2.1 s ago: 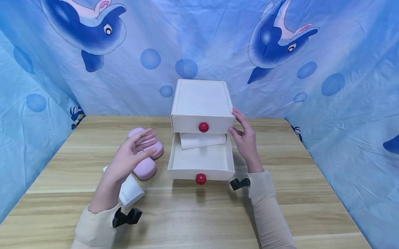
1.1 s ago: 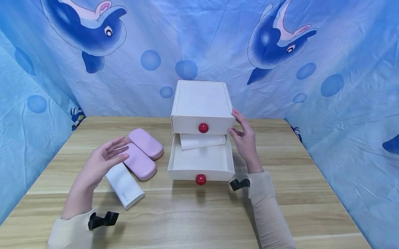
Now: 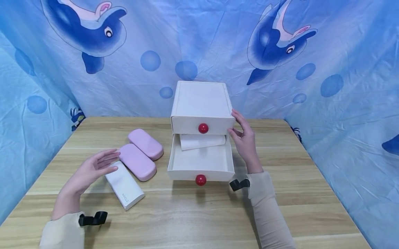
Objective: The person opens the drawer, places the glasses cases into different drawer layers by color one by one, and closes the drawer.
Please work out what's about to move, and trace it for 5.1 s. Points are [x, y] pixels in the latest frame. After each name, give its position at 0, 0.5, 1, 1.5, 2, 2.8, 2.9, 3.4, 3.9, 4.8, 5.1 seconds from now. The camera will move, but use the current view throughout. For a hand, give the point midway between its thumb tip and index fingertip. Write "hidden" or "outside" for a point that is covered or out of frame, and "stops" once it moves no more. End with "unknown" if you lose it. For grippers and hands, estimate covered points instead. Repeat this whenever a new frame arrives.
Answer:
left hand: [111, 159] [108, 162] [106, 165] [104, 166] [102, 165] [97, 167] [95, 167] [98, 170] [102, 175] [101, 177] [100, 178]

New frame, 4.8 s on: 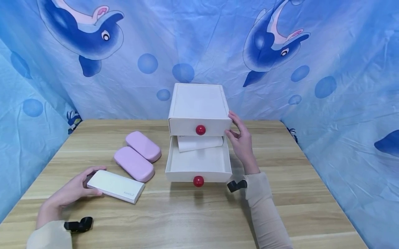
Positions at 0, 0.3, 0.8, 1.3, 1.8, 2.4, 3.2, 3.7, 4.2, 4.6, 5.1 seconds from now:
white power bank: [115, 186] [116, 186] [116, 186] [116, 186] [116, 186] [116, 183] [120, 169] [130, 158] [143, 153] [157, 151] [176, 150]
left hand: [98, 180] [97, 180] [95, 180] [96, 180] [95, 181] [92, 179] [95, 168] [104, 159] [118, 153] [133, 151] [152, 150]

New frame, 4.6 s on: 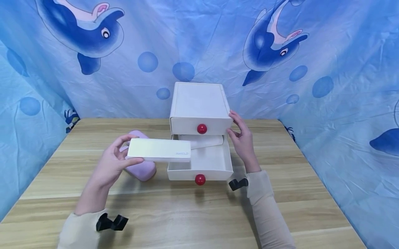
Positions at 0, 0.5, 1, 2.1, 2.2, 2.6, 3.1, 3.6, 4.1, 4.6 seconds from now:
white power bank: [159, 150] [178, 149] [189, 150] [203, 155] [204, 156] stops
left hand: [135, 150] [154, 148] [167, 149] [184, 153] [184, 154] [184, 155] [184, 153] [185, 153] [182, 158] [181, 160]

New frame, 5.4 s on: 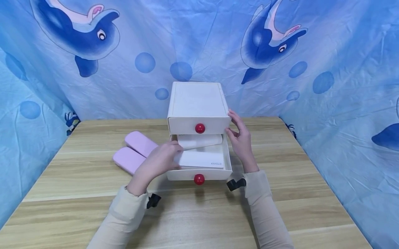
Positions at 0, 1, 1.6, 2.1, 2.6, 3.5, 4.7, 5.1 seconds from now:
left hand: [177, 161] [173, 157] [167, 164] [176, 180] [183, 196] [194, 197] [201, 187] [200, 180]

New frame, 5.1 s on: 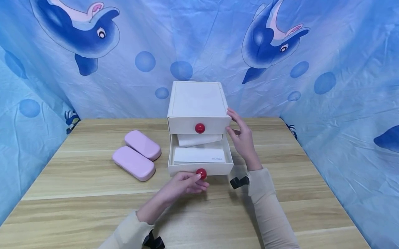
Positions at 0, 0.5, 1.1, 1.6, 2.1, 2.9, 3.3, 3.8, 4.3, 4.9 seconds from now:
white middle drawer with red knob: [201, 166] [201, 163] [200, 156] [199, 152] [199, 149] [199, 145] [199, 143] stops
left hand: [200, 181] [201, 176] [200, 167] [199, 162] [198, 158] [198, 153] [198, 150] [197, 147] [196, 145] [190, 148]

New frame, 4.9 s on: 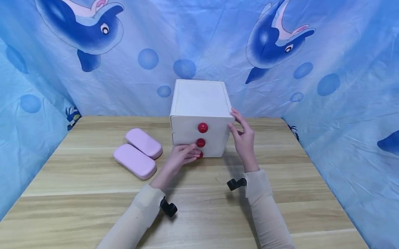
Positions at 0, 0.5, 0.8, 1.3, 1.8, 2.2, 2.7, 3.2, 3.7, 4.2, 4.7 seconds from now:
white bottom drawer with red knob: [202, 152] [202, 152] [202, 152] [202, 152] [202, 153] [203, 153] [204, 155] [205, 160] [204, 163] [203, 166] [203, 167]
left hand: [193, 147] [188, 154] [192, 156] [194, 154] [197, 153] [197, 153] [197, 155] [197, 162] [197, 168] [198, 172] [198, 175]

